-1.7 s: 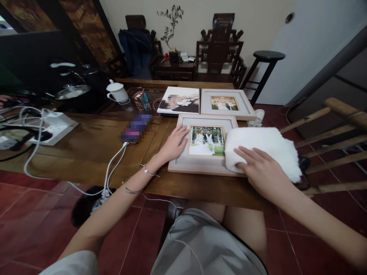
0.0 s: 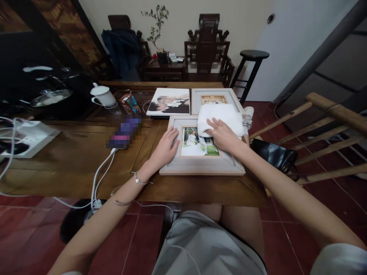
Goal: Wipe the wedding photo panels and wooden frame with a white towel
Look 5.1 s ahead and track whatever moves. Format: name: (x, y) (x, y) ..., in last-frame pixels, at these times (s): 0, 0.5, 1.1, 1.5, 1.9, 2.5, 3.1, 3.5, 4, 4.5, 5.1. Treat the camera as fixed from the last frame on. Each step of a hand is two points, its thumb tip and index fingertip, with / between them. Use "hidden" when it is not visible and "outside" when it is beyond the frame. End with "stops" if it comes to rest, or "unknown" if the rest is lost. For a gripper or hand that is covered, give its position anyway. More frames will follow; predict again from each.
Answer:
white folded towel: (221, 120) (224, 166) (221, 115) (225, 147) (219, 138) (216, 131) (209, 135) (208, 119) (206, 158) (196, 118) (215, 111)
left hand: (179, 140)/(181, 132) (180, 140)/(181, 132) (180, 140)/(182, 132) (180, 140)/(182, 132) (179, 140)/(181, 132) (179, 140)/(182, 133) (179, 140)/(182, 133) (179, 140)/(182, 133) (178, 136)/(182, 131) (176, 134)/(178, 124) (177, 140)/(184, 135)
right hand: (217, 135)/(205, 132) (229, 193)/(208, 191) (222, 130)/(204, 125) (221, 167)/(206, 164) (217, 157)/(199, 151) (213, 148)/(198, 145) (213, 154)/(194, 151) (205, 135)/(192, 135) (201, 182)/(186, 179) (186, 133)/(180, 134) (207, 123)/(202, 127)

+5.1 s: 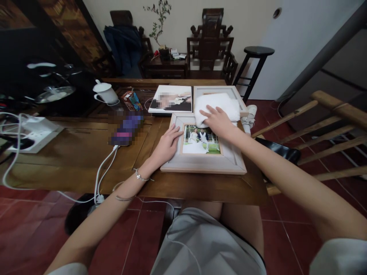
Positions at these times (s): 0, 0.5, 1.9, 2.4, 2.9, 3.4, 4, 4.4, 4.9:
white folded towel: (217, 108) (248, 132) (245, 163) (228, 112) (230, 148) (222, 135) (219, 134) (214, 162) (219, 115)
right hand: (209, 121)/(204, 125) (245, 149)/(230, 150) (245, 188)/(223, 183) (227, 129)/(213, 123) (225, 169)/(211, 165) (222, 152)/(202, 146) (217, 152)/(202, 149) (218, 189)/(194, 180) (218, 130)/(201, 126)

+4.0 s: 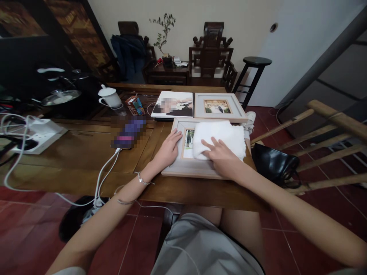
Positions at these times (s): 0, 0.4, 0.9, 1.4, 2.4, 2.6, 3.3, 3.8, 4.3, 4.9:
white folded towel: (219, 140) (214, 167) (219, 121) (215, 162) (208, 153) (236, 155) (223, 118) (208, 116) (243, 147) (213, 121)
left hand: (176, 144)/(185, 135) (176, 144)/(185, 135) (176, 144)/(185, 136) (177, 143)/(184, 136) (179, 136)/(183, 130) (184, 140)/(184, 133) stops
right hand: (216, 158)/(202, 154) (218, 194)/(194, 185) (218, 136)/(201, 132) (217, 186)/(195, 181) (202, 175)/(192, 172) (230, 176)/(216, 175) (217, 130)/(205, 125) (202, 129)/(193, 129) (240, 166)/(221, 162) (209, 136)/(194, 130)

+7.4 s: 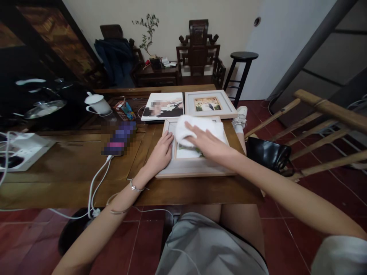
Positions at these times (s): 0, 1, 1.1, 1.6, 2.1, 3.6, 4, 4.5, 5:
white folded towel: (200, 131) (198, 148) (197, 137) (200, 123) (197, 137) (215, 122) (218, 155) (209, 126) (201, 156)
right hand: (204, 143)/(182, 139) (194, 166)/(184, 166) (193, 152)/(183, 151) (192, 138)/(186, 138) (189, 152)/(184, 152) (207, 137)/(201, 137) (210, 175)/(200, 174) (200, 140)/(191, 139) (196, 175)/(183, 177)

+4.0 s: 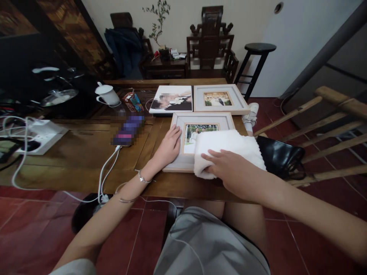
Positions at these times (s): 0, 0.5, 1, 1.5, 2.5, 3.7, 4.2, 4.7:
white folded towel: (228, 153) (218, 122) (210, 152) (204, 121) (231, 117) (258, 154) (270, 149) (262, 157)
wooden frame with green garden wedding photo: (201, 137) (202, 140) (203, 135) (201, 140) (203, 140) (203, 140) (212, 114) (222, 81)
right hand: (217, 172)/(207, 171) (209, 136)/(199, 134) (203, 171)/(190, 172) (192, 135)/(188, 136) (234, 132)/(215, 128) (278, 178)/(264, 180) (274, 173)/(258, 171) (286, 120)/(278, 96)

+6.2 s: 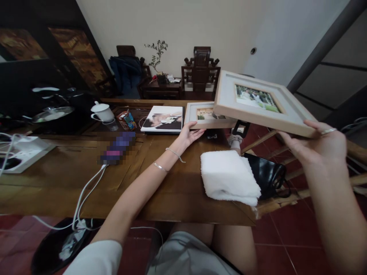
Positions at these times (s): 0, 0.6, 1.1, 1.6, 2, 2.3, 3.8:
white folded towel: (228, 176) (228, 176) (228, 176) (228, 176) (228, 176) (228, 176) (235, 173)
wooden frame with green garden wedding photo: (257, 99) (242, 99) (215, 117) (207, 119) stops
wooden frame with golden wedding photo: (209, 115) (186, 150) (177, 168) (178, 165) (179, 165) (178, 165) (171, 159)
left hand: (197, 124)/(198, 123) (149, 169)/(149, 161) (139, 192)/(143, 178) (143, 189)/(147, 176) (145, 188)/(148, 176) (143, 183)/(147, 176) (134, 185)/(135, 179)
right hand: (302, 126)/(311, 113) (279, 116)/(282, 105) (238, 123)/(241, 118) (226, 127)/(228, 122) (225, 127)/(227, 123) (224, 126)/(226, 122) (219, 186)/(215, 181)

